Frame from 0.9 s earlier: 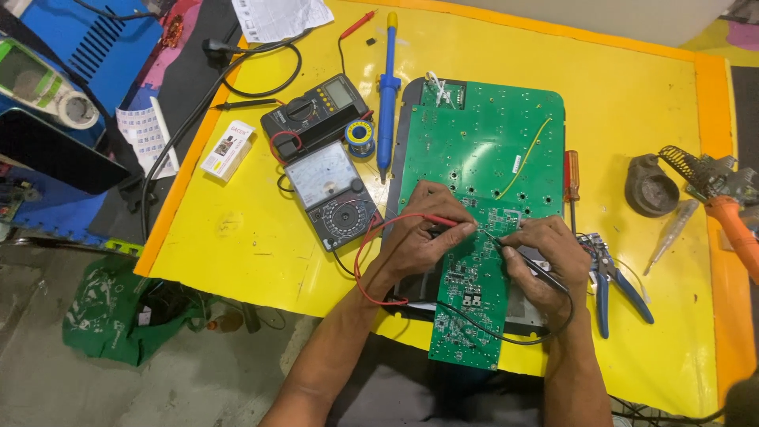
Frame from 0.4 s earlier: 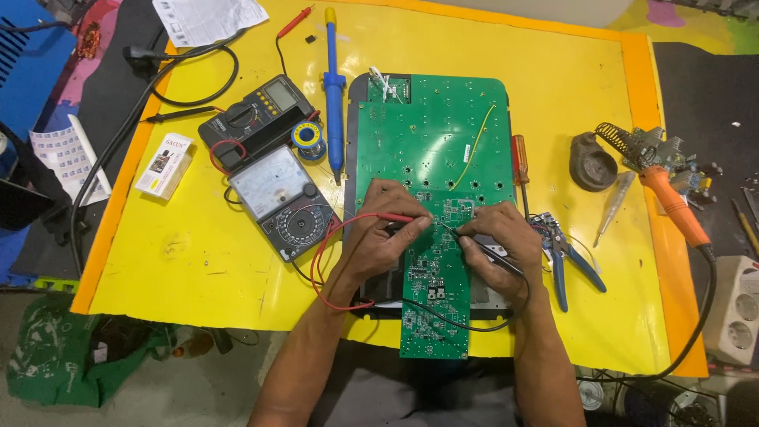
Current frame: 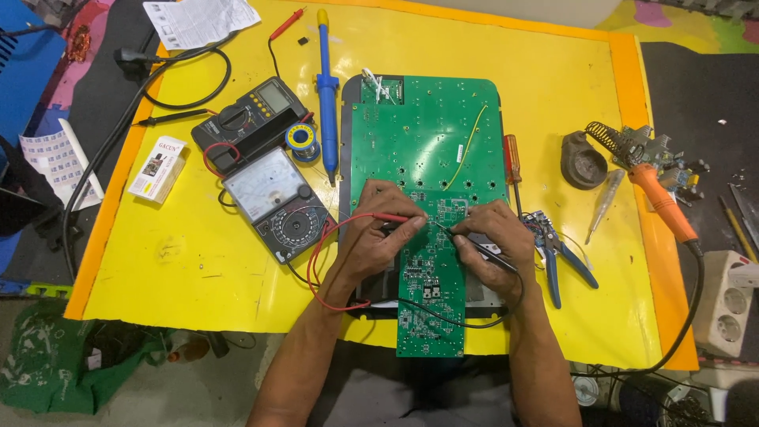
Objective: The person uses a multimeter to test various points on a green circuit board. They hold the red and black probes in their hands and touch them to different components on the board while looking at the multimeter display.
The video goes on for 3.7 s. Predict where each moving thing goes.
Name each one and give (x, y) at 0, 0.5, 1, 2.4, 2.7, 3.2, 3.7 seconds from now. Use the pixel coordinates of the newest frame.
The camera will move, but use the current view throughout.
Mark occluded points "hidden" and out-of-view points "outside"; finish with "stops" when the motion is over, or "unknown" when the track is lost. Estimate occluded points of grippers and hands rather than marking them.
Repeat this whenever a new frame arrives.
black multimeter probe: (480, 249) (481, 248) (483, 249) (486, 248) (494, 256) stops

